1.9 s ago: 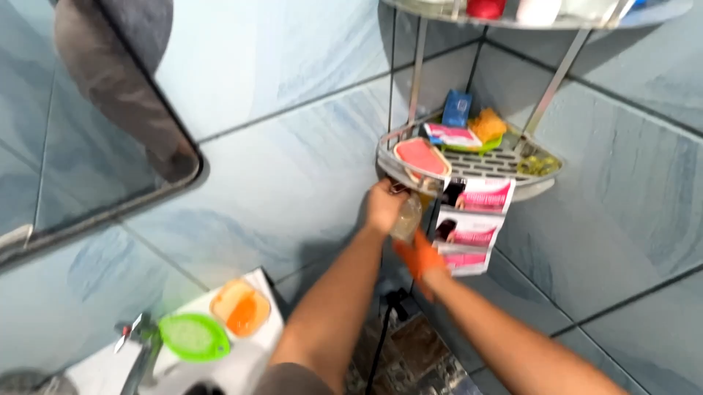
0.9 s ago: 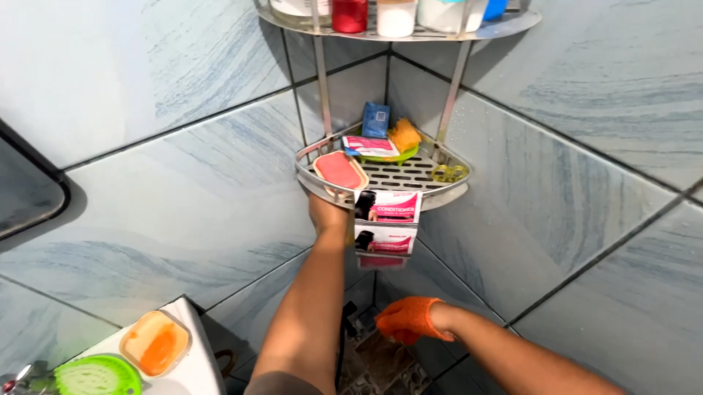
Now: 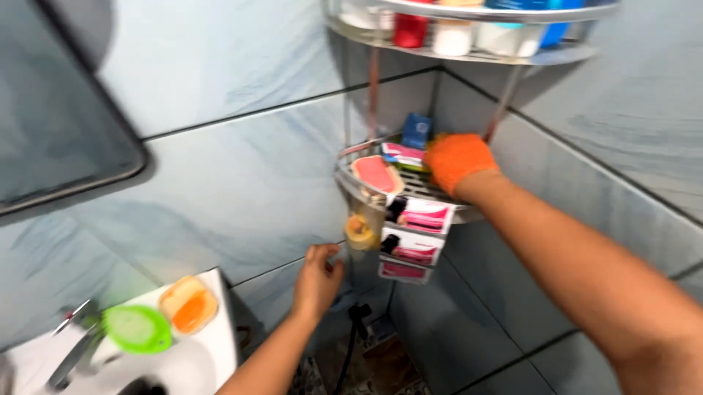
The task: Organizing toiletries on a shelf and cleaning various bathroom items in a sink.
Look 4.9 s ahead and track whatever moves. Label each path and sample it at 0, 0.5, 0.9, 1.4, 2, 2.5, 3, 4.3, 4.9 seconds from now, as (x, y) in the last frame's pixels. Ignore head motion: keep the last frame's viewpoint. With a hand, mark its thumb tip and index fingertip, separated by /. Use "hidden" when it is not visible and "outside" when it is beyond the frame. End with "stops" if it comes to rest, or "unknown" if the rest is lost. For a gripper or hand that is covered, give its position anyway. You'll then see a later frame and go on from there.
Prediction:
green soap dish with sachets: (411, 151) (362, 154) (233, 365) (235, 376) (230, 372) stops
pink soap in a cream dish: (376, 174) (376, 174) (376, 174) (376, 174) (384, 173) (380, 139) hidden outside outside
black handheld shower head: (143, 388) (143, 388) outside outside (145, 393) (165, 378) outside outside outside
left hand: (339, 261)/(335, 246) (259, 357)/(258, 353) outside outside (229, 352)/(219, 345) (242, 320)/(232, 324) outside outside outside
right hand: (434, 180)/(439, 163) (398, 200)/(390, 193) outside outside (376, 177)/(398, 165) (339, 224)/(352, 208) unknown

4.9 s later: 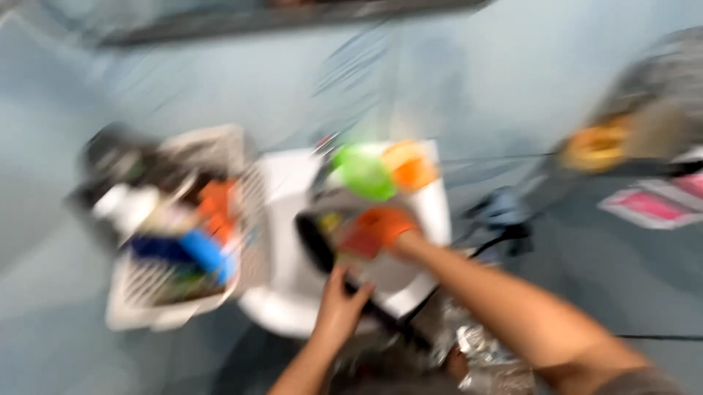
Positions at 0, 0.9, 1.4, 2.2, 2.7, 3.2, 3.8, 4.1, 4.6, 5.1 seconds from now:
pink soap in a cream dish: (361, 240) (408, 250) (448, 259) (448, 259) (448, 259) (448, 259) (448, 259) (448, 259) hidden hidden
strip of pink and white conditioner sachets: (659, 203) (659, 203) (670, 215) outside outside (417, 270) (396, 305) hidden hidden hidden
black handheld shower head: (316, 244) outside outside (571, 163) (524, 257) (477, 310) (594, 238) outside outside outside
left hand: (370, 286)/(354, 272) (675, 237)/(668, 203) (682, 226)/(667, 195) (565, 240)/(536, 215) (532, 313)/(510, 287) (509, 363)/(504, 357) (598, 292)/(577, 247) outside/(695, 173) outside outside
right hand: (362, 231)/(362, 228) outside outside outside (481, 368)/(481, 369) (442, 213)/(427, 207) outside outside outside outside

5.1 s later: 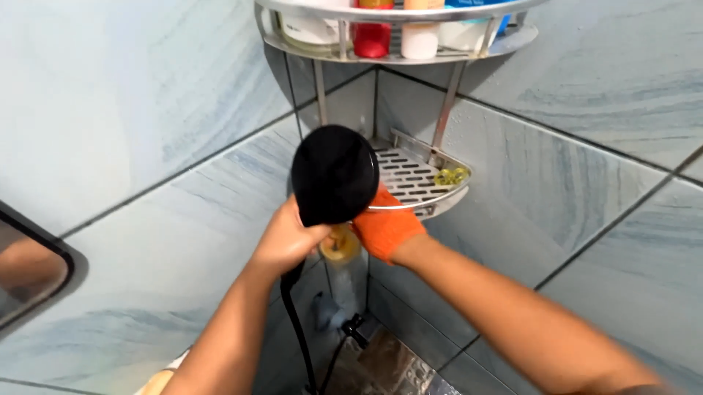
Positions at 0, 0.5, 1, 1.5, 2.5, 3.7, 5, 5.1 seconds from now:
black handheld shower head: (335, 177) (318, 181) (320, 192) (322, 167) (315, 169) (324, 189) (353, 191) (361, 197)
left hand: (328, 228)/(327, 209) (321, 225)/(307, 195) (323, 234)/(308, 198) (333, 217)/(317, 191) (338, 211)/(313, 194) (338, 241)/(321, 218) (358, 238)/(348, 214) (365, 245)/(355, 217)
right hand: (353, 225)/(347, 204) (368, 211)/(355, 185) (357, 196)/(348, 168) (356, 183)/(360, 153) (349, 213)/(334, 184) (350, 221)/(344, 186) (410, 219)/(401, 199) (428, 253)/(418, 231)

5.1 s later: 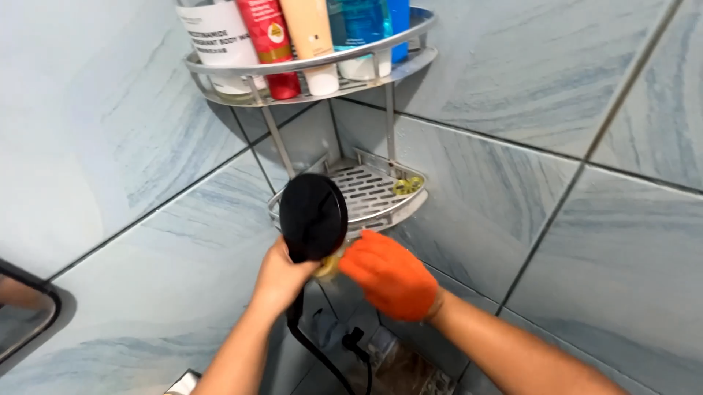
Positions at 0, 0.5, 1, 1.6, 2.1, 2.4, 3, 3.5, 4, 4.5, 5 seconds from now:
black handheld shower head: (313, 217) (327, 230) (333, 232) (336, 229) (323, 228) (323, 235) (313, 254) (252, 251) (249, 251) (243, 249) (253, 227)
left hand: (319, 262)/(310, 236) (333, 270)/(325, 245) (337, 272)/(330, 246) (339, 271)/(332, 244) (331, 268)/(320, 247) (329, 278)/(318, 252) (317, 294)/(310, 266) (268, 293)/(258, 278) (269, 293)/(261, 280) (265, 286)/(254, 275) (269, 266)/(261, 256)
right hand: (366, 265)/(351, 245) (404, 231)/(392, 209) (384, 236)/(387, 227) (379, 233)/(379, 228) (385, 233)/(383, 230) (374, 258)/(389, 235) (350, 281)/(347, 249) (332, 263)/(329, 232) (323, 255)/(311, 228) (267, 254)/(269, 236) (289, 259)/(295, 246)

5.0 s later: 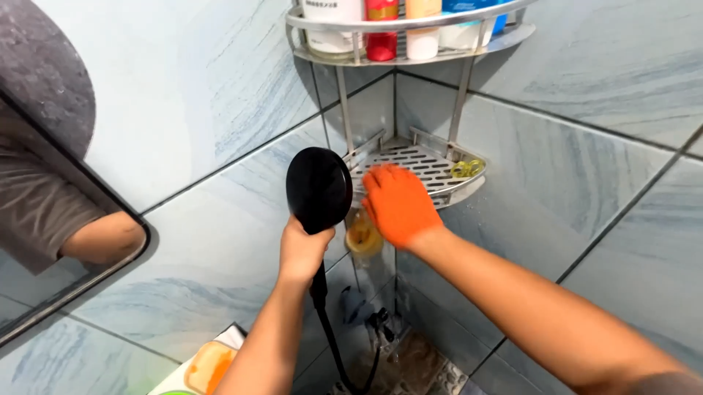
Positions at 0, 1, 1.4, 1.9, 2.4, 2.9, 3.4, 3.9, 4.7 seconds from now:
black handheld shower head: (319, 191) (332, 193) (324, 232) outside outside (281, 392) outside (314, 348) (424, 271)
black shower tap handle: (379, 320) (379, 320) (379, 320) (379, 320) (379, 320) (379, 320) (379, 320) (379, 320) (355, 321)
left hand: (330, 229)/(322, 220) (345, 231)/(335, 217) (343, 271)/(321, 255) outside outside outside/(264, 393) outside (277, 392)/outside (382, 321)/(375, 312)
right hand: (357, 221)/(361, 212) (393, 222)/(389, 218) (341, 223)/(334, 210) (212, 363)/(194, 393) outside outside outside outside (447, 320)/(453, 331)

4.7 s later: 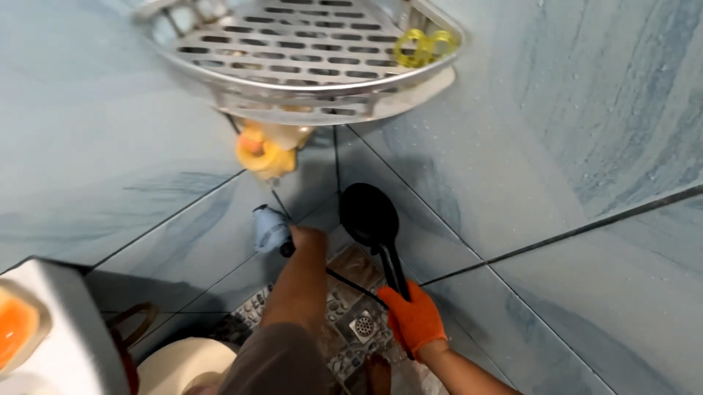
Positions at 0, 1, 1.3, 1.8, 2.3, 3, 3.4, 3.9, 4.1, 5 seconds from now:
black handheld shower head: (369, 217) (275, 263) outside outside (231, 290) outside outside outside outside outside
black shower tap handle: (290, 247) hidden hidden (286, 263) stops
left hand: (321, 250)/(316, 237) (222, 326)/(231, 316) outside/(167, 368) (149, 366)/(166, 329) (232, 387)/(217, 371) outside outside outside outside outside
right hand: (384, 286)/(389, 298) (344, 319)/(358, 311) (170, 386)/(188, 336) outside outside/(165, 366) outside outside outside outside/(243, 391) outside

